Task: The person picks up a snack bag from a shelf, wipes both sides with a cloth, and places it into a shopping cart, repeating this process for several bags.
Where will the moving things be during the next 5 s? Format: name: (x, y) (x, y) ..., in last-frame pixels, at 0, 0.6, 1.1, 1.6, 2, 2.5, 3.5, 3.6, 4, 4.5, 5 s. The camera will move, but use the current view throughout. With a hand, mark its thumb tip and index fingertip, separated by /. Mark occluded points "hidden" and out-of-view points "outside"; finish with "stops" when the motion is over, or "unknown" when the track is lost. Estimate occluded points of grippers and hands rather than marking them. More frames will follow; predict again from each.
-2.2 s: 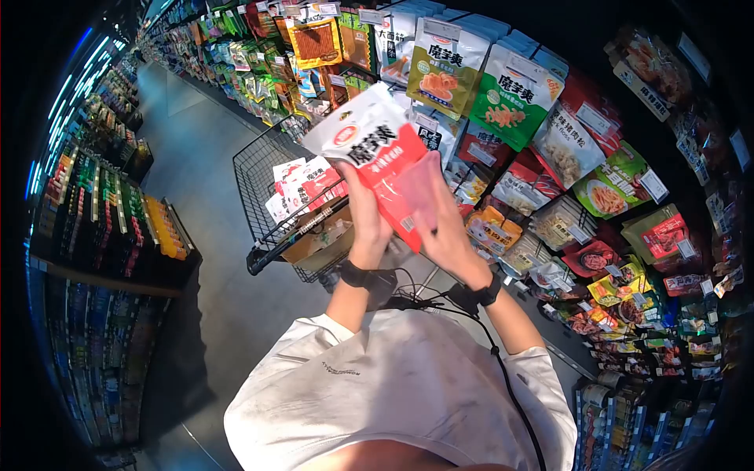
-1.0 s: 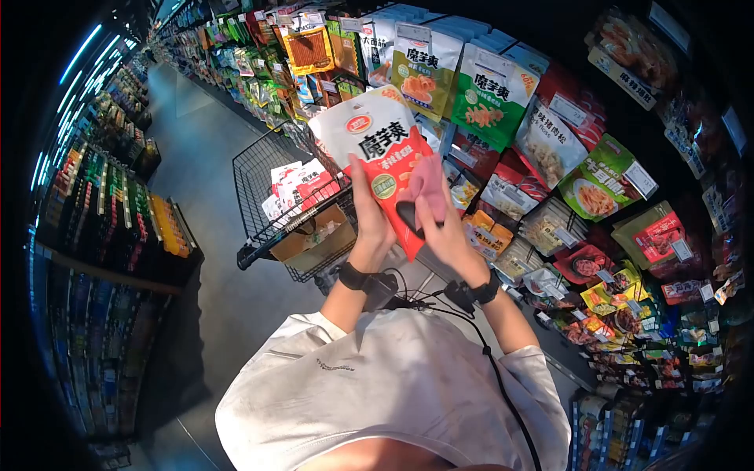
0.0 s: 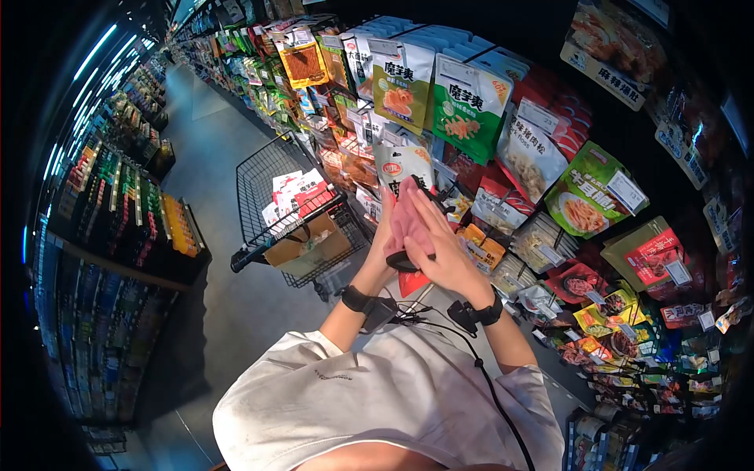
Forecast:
red and white snack bag: (406, 212) (395, 207) (359, 181) (337, 144) (290, 147) (284, 200) stops
pink cloth with black trim: (409, 224) (361, 184) (309, 159) (295, 134) (283, 154) (311, 175) (386, 206) (403, 204) (448, 184) (472, 174) (463, 174)
left hand: (379, 187)/(412, 178) (316, 163)/(343, 160) (247, 154)/(268, 147) (252, 155)/(255, 147) (237, 155)/(236, 151) (251, 167)/(255, 168) (370, 204)/(374, 198) (361, 196)/(365, 192) (268, 187)/(277, 182) (202, 230)/(201, 226) (225, 198)/(228, 194)
right hand: (410, 243)/(417, 198) (362, 177)/(367, 168) (294, 160)/(305, 155) (281, 133)/(287, 134) (275, 143)/(281, 140) (308, 167)/(319, 165) (390, 206)/(390, 203) (408, 199)/(408, 198) (451, 185)/(450, 181) (472, 170)/(470, 174) (465, 182)/(464, 178)

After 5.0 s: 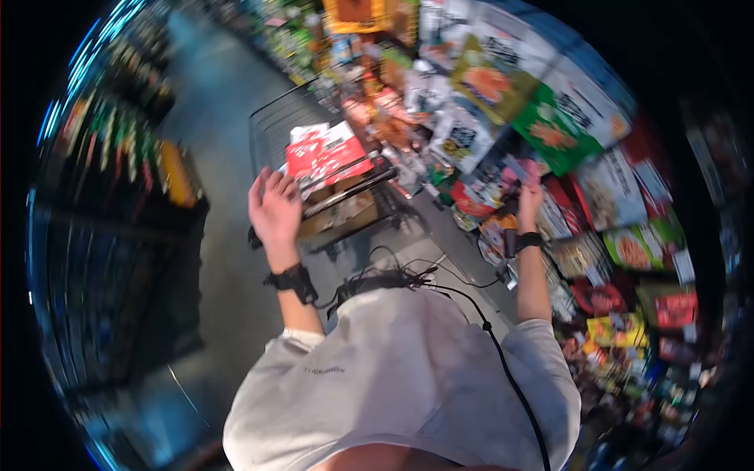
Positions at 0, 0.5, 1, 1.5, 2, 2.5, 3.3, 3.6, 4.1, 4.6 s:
red and white snack bag: hidden (465, 199) (428, 153) (343, 150) (301, 166) (309, 186) (424, 241) (470, 237) (462, 199) (385, 173)
pink cloth with black trim: (525, 172) (493, 225) (516, 186) (483, 167) (312, 161) (297, 165) (459, 192) (512, 188) (474, 205) (432, 176)
left hand: (258, 179)/(264, 174) (417, 180)/(409, 162) (415, 168)/(415, 155) (318, 159)/(335, 145) (287, 167)/(308, 156) (298, 178)/(308, 158) (428, 221)/(438, 197) (461, 228)/(463, 207) (426, 200)/(437, 181) (347, 182)/(372, 165)
right hand: (527, 181)/(525, 175) (505, 219)/(498, 211) (538, 207)/(535, 196) (508, 177)/(501, 165) (312, 192)/(316, 154) (298, 195)/(298, 156) (461, 176)/(459, 187) (518, 179)/(513, 190) (459, 253)/(459, 214) (411, 213)/(422, 174)

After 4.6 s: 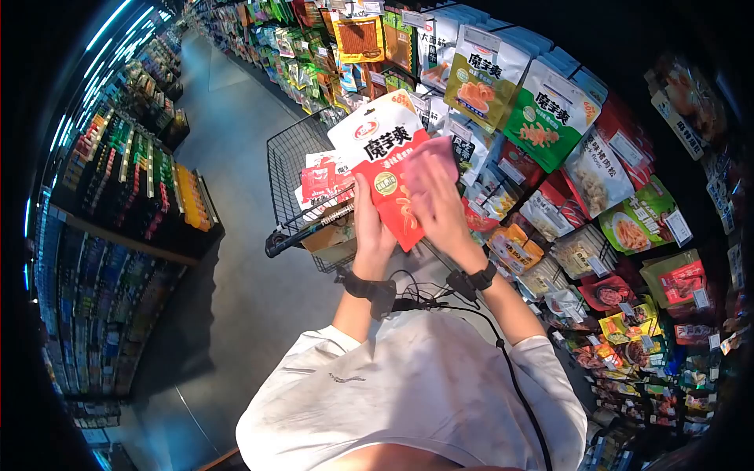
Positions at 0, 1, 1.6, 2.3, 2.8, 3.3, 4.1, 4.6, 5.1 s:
red and white snack bag: (390, 167) (377, 175) (394, 234) (404, 201) (420, 162) (411, 172) (347, 159) (353, 149) (315, 164)
pink cloth with black trim: (429, 165) (384, 190) (288, 167) (389, 152) (450, 152) (448, 150) (318, 137) (328, 139) (383, 143)
left hand: (359, 175)/(379, 162) (319, 172)/(370, 160) (315, 207)/(332, 192) (343, 173)/(360, 165) (394, 153)/(392, 151) (399, 143)/(401, 147) (300, 133)/(311, 129) (285, 140)/(288, 132) (292, 141)/(288, 143)
right hand: (414, 197)/(420, 163) (371, 215)/(385, 179) (287, 194)/(289, 154) (382, 155)/(382, 150) (437, 149)/(441, 145) (436, 152)/(435, 145) (315, 150)/(319, 144) (320, 137)/(325, 133) (381, 136)/(393, 132)

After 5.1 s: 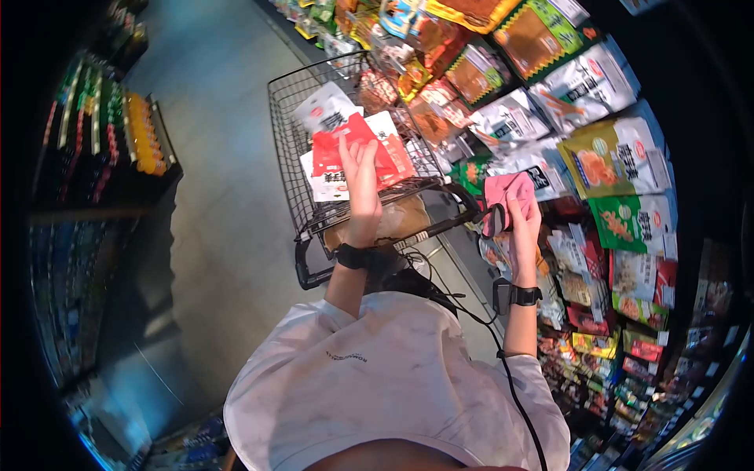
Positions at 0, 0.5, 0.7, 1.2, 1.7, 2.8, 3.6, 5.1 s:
red and white snack bag: (342, 132) (336, 167) stops
pink cloth with black trim: (507, 198) (537, 245) (547, 259) (563, 285) (548, 286) (560, 290) (520, 290) (567, 227)
left hand: (369, 144)/(347, 133) (537, 245)/(530, 221) (546, 258)/(543, 251) (570, 285)/(570, 272) (562, 288)/(567, 266) (564, 304)/(571, 283) (513, 294)/(521, 267) (535, 236)/(536, 229)
right hand: (513, 194)/(516, 182) (550, 246)/(542, 234) (560, 258)/(548, 256) (564, 285)/(569, 264) (543, 286)/(557, 265) (568, 301)/(568, 277) (528, 296)/(528, 274) (568, 222)/(566, 224)

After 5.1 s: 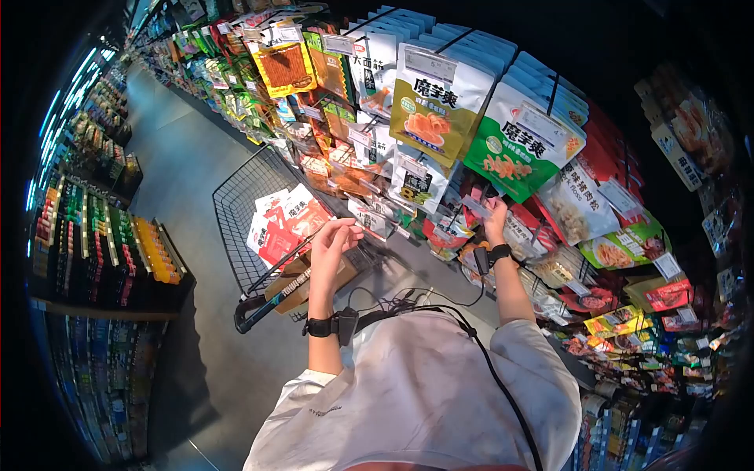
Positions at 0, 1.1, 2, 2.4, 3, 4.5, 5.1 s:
red and white snack bag: hidden (376, 297) (424, 340) (366, 311) (387, 317) (409, 385) (345, 363)
pink cloth with black trim: (487, 207) (458, 239) (424, 260) (406, 236) (455, 282) (379, 238) (415, 265)
left hand: (346, 226)/(354, 221) (364, 296)/(368, 273) (405, 330)/(386, 295) (340, 308)/(318, 279) (355, 301)/(348, 273) (378, 370)/(416, 341) (319, 360)/(355, 346)
right hand: (484, 201)/(485, 205) (421, 287)/(425, 255) (444, 338)/(431, 313) (412, 329)/(402, 295) (428, 345)/(425, 316) (360, 412)/(337, 393) (354, 385)/(344, 351)

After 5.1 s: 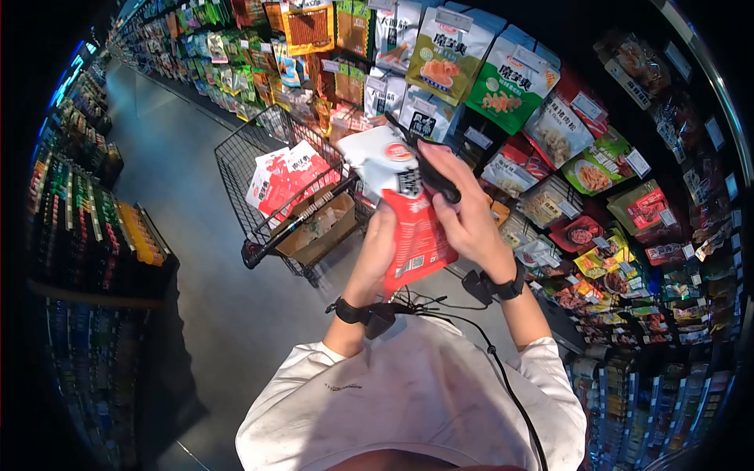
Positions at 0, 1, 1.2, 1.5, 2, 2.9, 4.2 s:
red and white snack bag: (406, 210) (295, 180) (271, 180) (260, 169) (310, 130) (447, 175) (472, 157)
pink cloth with black trim: (436, 172) (386, 213) (374, 213) (294, 144) (285, 140) stops
left hand: (385, 201)/(414, 196) (267, 181)/(291, 161) (239, 186)/(257, 168) (232, 174)/(247, 159) (297, 123)/(285, 124) (431, 179)/(426, 171) (456, 153)/(455, 157)
right hand: (437, 192)/(432, 152) (352, 202)/(347, 183) (351, 181)/(344, 176) (297, 120)/(299, 105) (326, 136)/(307, 132) (462, 179)/(457, 180) (481, 191)/(477, 188)

